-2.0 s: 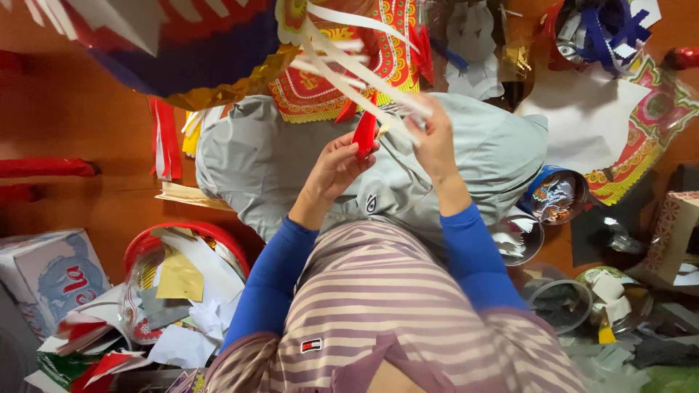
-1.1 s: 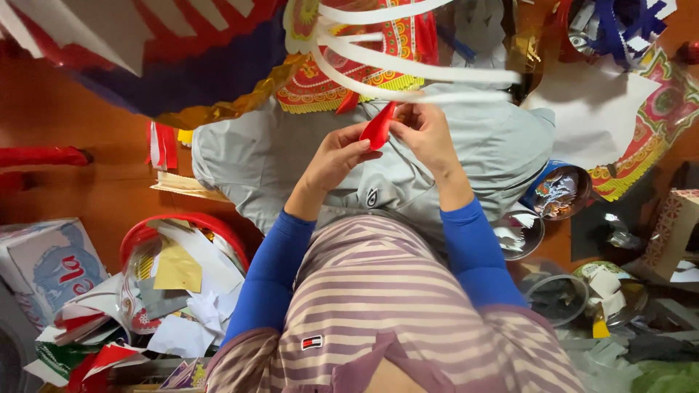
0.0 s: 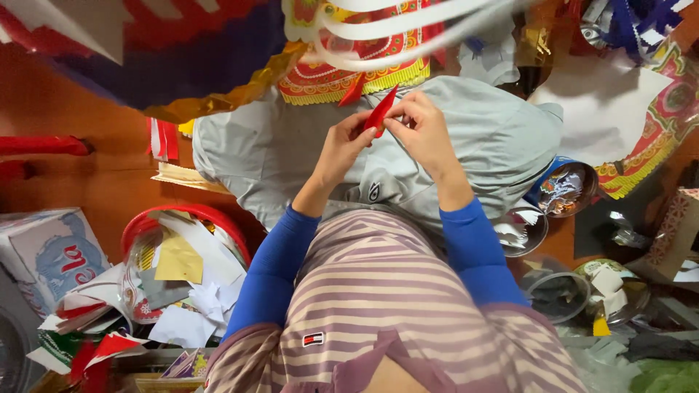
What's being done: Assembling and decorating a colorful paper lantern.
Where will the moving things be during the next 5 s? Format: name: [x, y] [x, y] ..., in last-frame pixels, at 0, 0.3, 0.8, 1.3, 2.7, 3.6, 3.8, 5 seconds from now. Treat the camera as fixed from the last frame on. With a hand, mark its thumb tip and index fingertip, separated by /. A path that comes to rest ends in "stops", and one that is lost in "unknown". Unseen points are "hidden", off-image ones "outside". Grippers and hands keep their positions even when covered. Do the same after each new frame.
red folded paper piece: [380, 112] [383, 116] [382, 118] [381, 118] [379, 122] [379, 131] [379, 127] [358, 96]
small gold foil strip: hidden hidden hidden hidden [376, 120] [376, 132] [377, 128] [363, 104]
left hand: [375, 129]/[379, 116] [379, 131]/[381, 117] [377, 125]/[378, 123] [374, 126]/[376, 122] [371, 130]/[376, 128] [374, 147]/[373, 130] [374, 145]/[372, 130] [356, 138]/[374, 118]
right hand: [388, 123]/[390, 118] [389, 113]/[410, 78] [385, 118]/[409, 73] [384, 117]/[407, 66] [386, 113]/[399, 74] [391, 129]/[403, 74] [398, 108]/[421, 60] [415, 97]/[437, 55]

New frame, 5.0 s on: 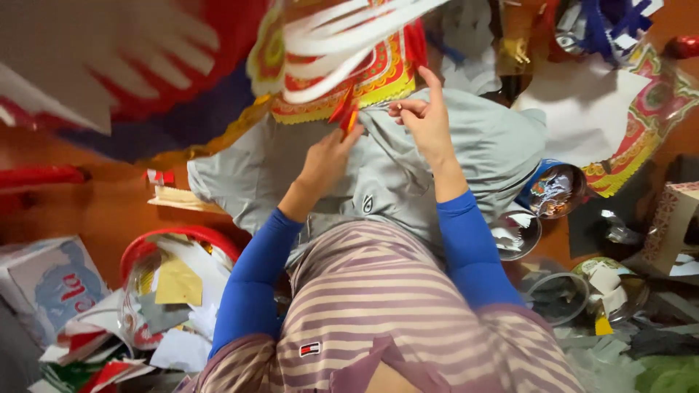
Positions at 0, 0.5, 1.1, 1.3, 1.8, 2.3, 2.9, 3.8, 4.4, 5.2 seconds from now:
red folded paper piece: [345, 111] [335, 99] [323, 83] [321, 88] [315, 100] [293, 103] [287, 97] [300, 98] [315, 99] [337, 99]
small gold foil strip: [351, 118] hidden hidden hidden [309, 87] [276, 91] [268, 88] hidden hidden hidden
thin dark glue stick: hidden hidden outside outside outside [353, 132] [351, 132] [360, 126] [406, 50] outside
left hand: [346, 151]/[362, 131] [348, 84]/[357, 65] [333, 103]/[331, 95] [336, 108]/[333, 106] [325, 108]/[330, 110] [300, 103]/[310, 106] [291, 103]/[303, 110] [295, 112]/[306, 113] [310, 110]/[310, 112] [346, 124]/[346, 115]
right hand: [401, 110]/[419, 68] [454, 63]/[454, 34] outside outside outside [396, 150]/[389, 140] [389, 151]/[383, 143] [394, 134]/[392, 127] [474, 68]/[471, 70] [346, 124]/[349, 112]

